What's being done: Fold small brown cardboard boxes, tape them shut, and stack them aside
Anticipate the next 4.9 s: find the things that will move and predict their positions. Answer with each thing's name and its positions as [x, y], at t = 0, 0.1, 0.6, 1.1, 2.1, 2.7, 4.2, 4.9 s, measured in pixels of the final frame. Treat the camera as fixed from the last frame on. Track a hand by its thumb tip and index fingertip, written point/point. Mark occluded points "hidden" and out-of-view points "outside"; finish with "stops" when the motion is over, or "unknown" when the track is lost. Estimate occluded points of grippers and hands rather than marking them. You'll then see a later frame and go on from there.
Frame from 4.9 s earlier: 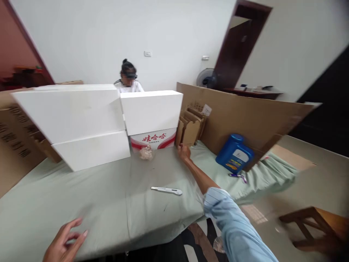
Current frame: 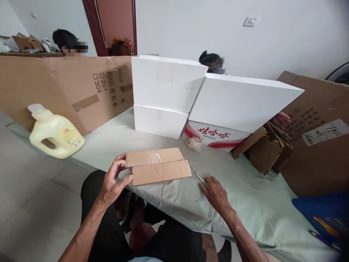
small brown cardboard box: [158, 166] [158, 165] [159, 171] [157, 171] [155, 172] [155, 171] [161, 176] [156, 179]
white utility knife: [200, 178] [199, 177] [180, 166] [175, 166] [164, 171] [166, 170] hidden [208, 190]
left hand: [131, 174]/[126, 166] [130, 173]/[126, 165] [130, 170]/[129, 164] [130, 171]/[127, 168] [129, 173]/[132, 165] [129, 172]/[132, 165] [148, 156]/[154, 155] [158, 152]/[152, 152]
right hand: [201, 180]/[204, 183] [202, 179]/[205, 184] [189, 169]/[184, 170] [183, 167]/[180, 169] [173, 169]/[174, 175] [172, 171]/[173, 174] [176, 171]/[177, 156] [169, 175]/[171, 165]

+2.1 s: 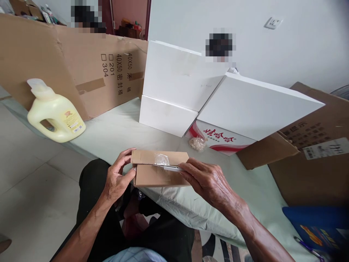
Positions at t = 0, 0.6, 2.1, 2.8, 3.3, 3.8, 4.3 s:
small brown cardboard box: [160, 168] [161, 168] [168, 174] [162, 176] [164, 175] [167, 175] [167, 175]
white utility knife: [172, 169] [175, 168] hidden [209, 192] stops
strip of clear tape: [162, 160] [162, 160] hidden [161, 150] [161, 131] [188, 142] [220, 139]
left hand: [134, 167]/[137, 159] [135, 166]/[138, 159] [157, 152]/[163, 152] [168, 149]/[161, 149] [166, 129]/[155, 129] [189, 138]/[176, 142] [180, 152]/[173, 143]
right hand: [183, 169]/[182, 174] [182, 171]/[181, 173] [186, 171]/[187, 156] [177, 174]/[180, 164] [179, 172]/[181, 159] [191, 146]/[184, 138] [222, 137]/[215, 141]

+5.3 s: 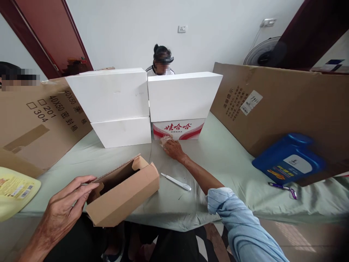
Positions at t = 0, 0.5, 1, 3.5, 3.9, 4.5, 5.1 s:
small brown cardboard box: [123, 191] [123, 192] [113, 194] [125, 202] [128, 196] [135, 190] [130, 202]
left hand: [89, 191]/[100, 187] [92, 194]/[103, 182] [82, 206]/[85, 182] [96, 219]/[109, 186] [99, 198]/[111, 180] [110, 191]/[120, 175] [109, 199]/[116, 180]
right hand: [164, 149]/[164, 146] [163, 145]/[164, 141] [172, 135]/[169, 138] [142, 208]/[135, 189] [145, 201]/[147, 184] [148, 202]/[159, 187] [151, 185]/[148, 179]

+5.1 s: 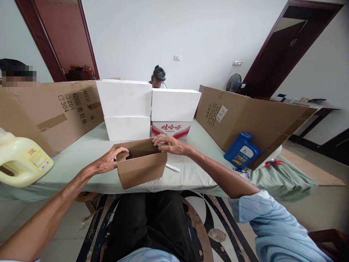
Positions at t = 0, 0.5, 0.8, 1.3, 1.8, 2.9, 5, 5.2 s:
small brown cardboard box: [141, 163] [144, 164] [143, 170] [145, 170] [144, 166] [141, 162] [199, 129] [196, 129]
left hand: [126, 162]/[128, 154] [142, 149]/[151, 142] [154, 145]/[156, 149] [147, 145]/[150, 150] unknown
right hand: [157, 149]/[154, 148] [155, 158]/[158, 152] [153, 164]/[156, 158] [155, 160]/[160, 157] [156, 159]/[160, 157] [160, 172]/[165, 175] [197, 140]/[200, 140] [194, 138]/[197, 138]

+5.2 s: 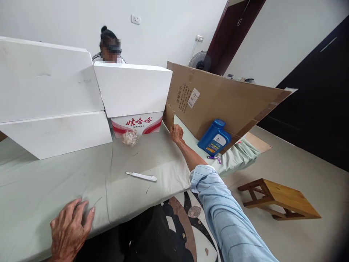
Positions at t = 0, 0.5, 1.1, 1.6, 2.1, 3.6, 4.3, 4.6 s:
white utility knife: [142, 177] [142, 177] [142, 177] [142, 177] [142, 177] [123, 171] [94, 166] [88, 170]
left hand: [89, 207]/[86, 202] [88, 210]/[88, 201] [88, 208]/[86, 202] [77, 236]/[75, 216] [46, 240]/[51, 225] [37, 211]/[27, 205] [25, 221]/[22, 209] [17, 208]/[6, 204]
right hand: [167, 129]/[171, 128] [167, 130]/[171, 127] [184, 170]/[183, 164] [191, 192]/[193, 178] unknown

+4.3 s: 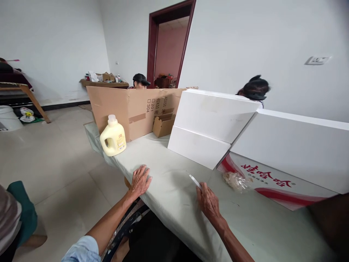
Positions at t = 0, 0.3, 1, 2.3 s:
white utility knife: [196, 183] [189, 182] [193, 182] hidden
small brown cardboard box: [163, 125] [163, 125] [170, 122] [231, 249]
left hand: [149, 177]/[150, 170] [150, 167]/[148, 162] [166, 130]/[164, 125] [166, 178]/[168, 179]
right hand: [198, 187]/[198, 189] [191, 185]/[192, 189] [194, 187]/[194, 191] [211, 228]/[208, 214]

